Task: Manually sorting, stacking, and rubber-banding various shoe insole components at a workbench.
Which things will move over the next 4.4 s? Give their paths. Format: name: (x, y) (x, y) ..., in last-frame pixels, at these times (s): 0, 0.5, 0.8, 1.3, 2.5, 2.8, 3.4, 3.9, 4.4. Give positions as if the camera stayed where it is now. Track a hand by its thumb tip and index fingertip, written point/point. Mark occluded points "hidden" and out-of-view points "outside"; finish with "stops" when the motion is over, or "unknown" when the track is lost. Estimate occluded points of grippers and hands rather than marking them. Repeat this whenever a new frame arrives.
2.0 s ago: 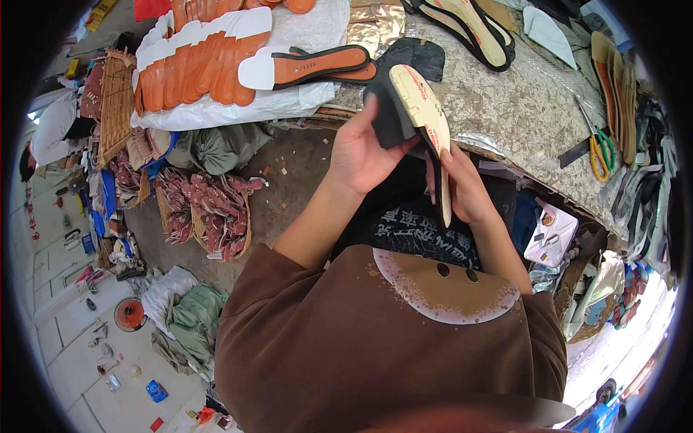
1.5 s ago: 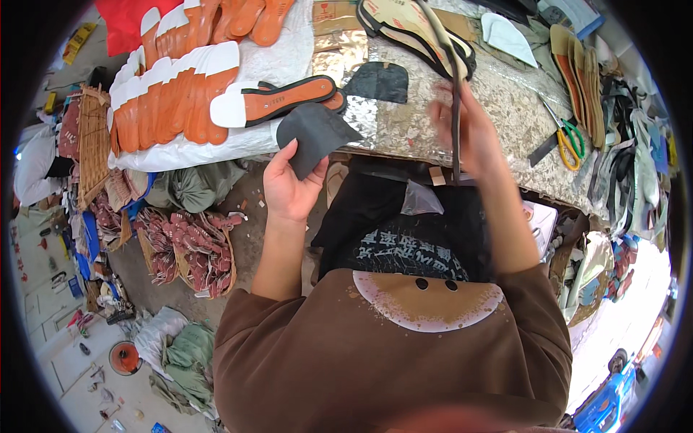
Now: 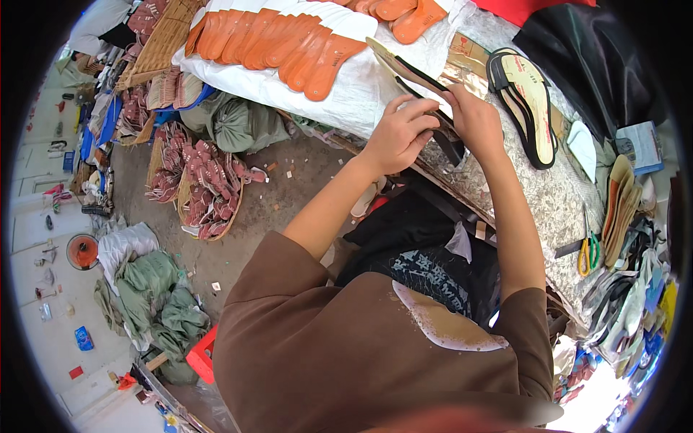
black-edged insole: (412, 71) (486, 32) (495, 43) (576, 87) (507, 184) (516, 187) (507, 187) (506, 185) (498, 182)
black-edged insole: (417, 95) (432, 71) (444, 59) (448, 77) stops
black toe cover piece: (449, 141) (446, 152) (486, 136) (479, 110) (485, 123) (487, 128) (470, 132) (465, 136) (462, 144)
left hand: (429, 138)/(438, 125) (429, 147)/(429, 136) (469, 132)/(484, 125) (467, 110)/(472, 100) unknown
right hand: (445, 94)/(453, 95) (515, 58)/(515, 57) (524, 65)/(522, 64) (586, 113)/(579, 99) (488, 222)/(508, 213) (488, 222)/(506, 213) (480, 215)/(498, 209) (476, 216)/(496, 206) (483, 213)/(474, 201)

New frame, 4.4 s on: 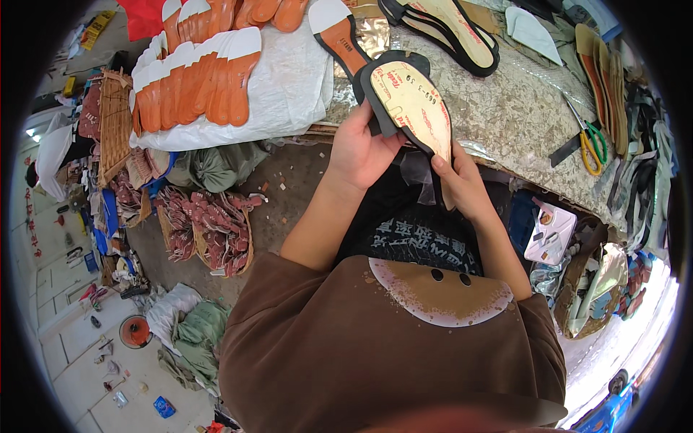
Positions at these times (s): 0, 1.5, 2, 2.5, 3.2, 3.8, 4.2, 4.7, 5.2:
black-edged insole: (420, 117) (451, 19) stops
black-edged insole: (342, 41) (396, 130) (398, 127) (398, 123) (410, 130) (412, 120) (413, 121) (403, 128) (412, 119)
black toe cover piece: hidden (331, 89) (331, 102) (334, 112) (345, 112) (352, 97) (357, 99) (335, 103) (351, 87)
left hand: (355, 88)/(393, 80) (309, 102)/(339, 83) (321, 110)/(361, 86) (299, 111)/(366, 84) (317, 117)/(353, 92) (350, 135)/(378, 105) (373, 134)/(384, 118) (356, 140)/(383, 113) (397, 134)/(401, 126)
right hand: (434, 155)/(426, 145) (403, 163)/(416, 133) (406, 162)/(423, 145) (406, 154)/(421, 138) (414, 164)/(437, 146) (422, 153)/(431, 135) (427, 148)/(423, 130) (418, 167)/(414, 132) (417, 158)/(432, 139)

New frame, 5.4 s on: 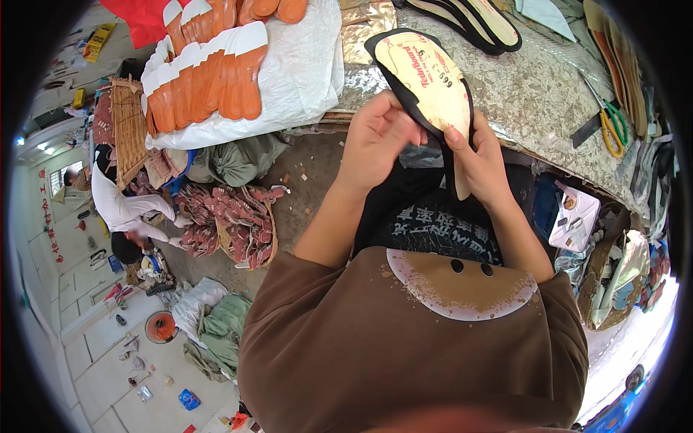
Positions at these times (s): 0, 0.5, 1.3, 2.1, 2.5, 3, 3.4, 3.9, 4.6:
black-edged insole: (435, 95) (461, 121) outside hidden hidden hidden hidden hidden hidden
black toe cover piece: (381, 60) (447, 57) outside hidden hidden hidden hidden hidden hidden
stack of black-edged insoles: (472, 22) (472, 22) (472, 22) outside outside (475, 28) outside (463, 3) (486, 66)
left hand: (412, 114)/(420, 109) (438, 117)/(432, 117) (416, 112)/(419, 116) (450, 10)/(447, 18) (461, 18)/(433, 12) (485, 50)/(484, 30) (485, 37)/(468, 8) (434, 18)/(457, 7) (420, 58)/(480, 45)
right hand: (447, 123)/(446, 110) (487, 121)/(446, 149) (486, 12)/(494, 6) outside (454, 8)/outside (485, 81)/(476, 31) (453, 45)/(458, 3) (589, 75)/(603, 64) (617, 77)/(633, 81)

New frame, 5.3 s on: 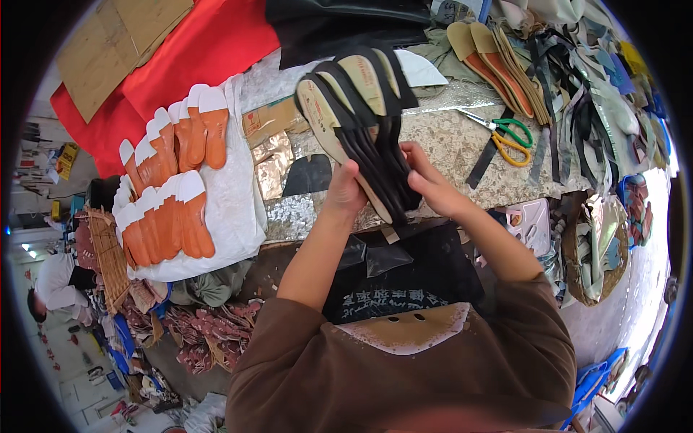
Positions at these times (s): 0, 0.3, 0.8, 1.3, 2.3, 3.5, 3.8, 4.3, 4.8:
stack of black-edged insoles: (363, 135) (360, 139) (335, 213) (354, 243) (322, 227) (367, 240) (378, 216) (389, 265) (357, 239)
yellow rubber band: hidden hidden hidden hidden (416, 92) (400, 204) (365, 196) (388, 238) (438, 265)
left hand: (345, 168)/(379, 134) (353, 217)/(350, 138) (298, 174)/(341, 161) (355, 231)/(357, 210) (307, 220)/(323, 200) (363, 225)/(373, 201) (374, 221)/(372, 176) (381, 255)/(391, 208) (392, 260)/(398, 234)
right hand: (404, 175)/(395, 147) (381, 220)/(363, 168) (386, 234)/(364, 183) (366, 182)/(344, 164) (407, 99)/(408, 98) (461, 258)/(414, 221) (492, 156)/(479, 125) (480, 242)/(424, 168) (407, 267)/(421, 214)

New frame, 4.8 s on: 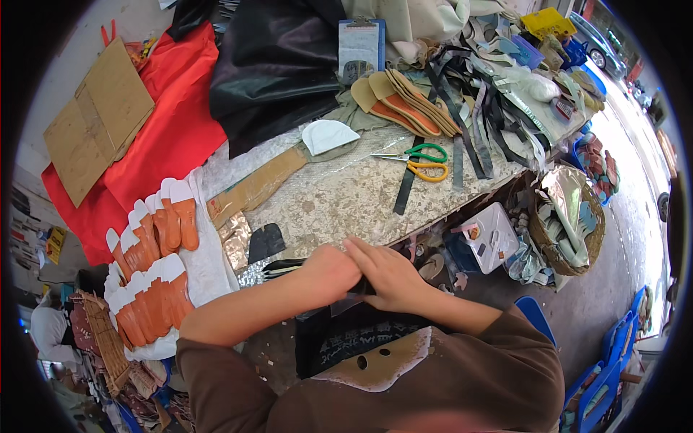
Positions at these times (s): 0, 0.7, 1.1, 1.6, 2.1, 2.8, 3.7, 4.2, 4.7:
stack of black-edged insoles: (298, 273) (467, 257) (493, 297) (470, 335) (454, 324) (483, 307) (496, 301) stops
yellow rubber band: (384, 285) (447, 297) (487, 311) (474, 342) (460, 332) hidden hidden hidden hidden
blue plastic tub: (536, 318) (536, 318) (536, 318) (536, 318) (536, 318) (479, 331) (483, 325) (470, 303) (470, 303)
left hand: (346, 293)/(347, 271) (356, 295)/(365, 284) (359, 275)/(373, 262) (381, 244)/(402, 212) (379, 246)/(401, 212) unknown
right hand: (358, 294)/(350, 244) (457, 287)/(458, 263) (503, 300)/(492, 295) (486, 331)/(483, 343) (469, 318)/(465, 327) (490, 303)/(495, 303) (495, 274)/(493, 272) (416, 127)/(432, 100) (419, 115)/(430, 97)

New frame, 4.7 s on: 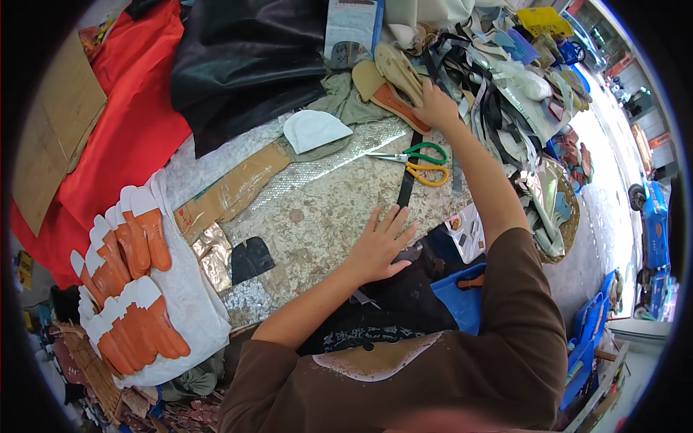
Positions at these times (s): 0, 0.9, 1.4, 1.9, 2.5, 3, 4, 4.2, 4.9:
stack of tan-edged insoles: (393, 84) (388, 84) (388, 82) (402, 77) (358, 91) (266, 167) (223, 273) (226, 288) (236, 285)
yellow rubber band: hidden hidden hidden hidden hidden hidden (312, 204) (294, 211) (305, 264)
left hand: (408, 262)/(416, 225) (408, 257)/(413, 227) (405, 255)/(413, 226) (403, 251)/(408, 226) (405, 144)/(351, 120) (260, 188)/(251, 160) (199, 272)/(225, 232) (202, 276)/(221, 241) (194, 293)/(223, 244)
right hand: (414, 105)/(427, 87) (402, 122)/(422, 82) (401, 119)/(423, 79) (412, 106)/(426, 89) (386, 133)/(402, 101) (331, 217)/(340, 158) (317, 212)/(315, 203) (299, 208)/(307, 203) (310, 264)/(297, 242)

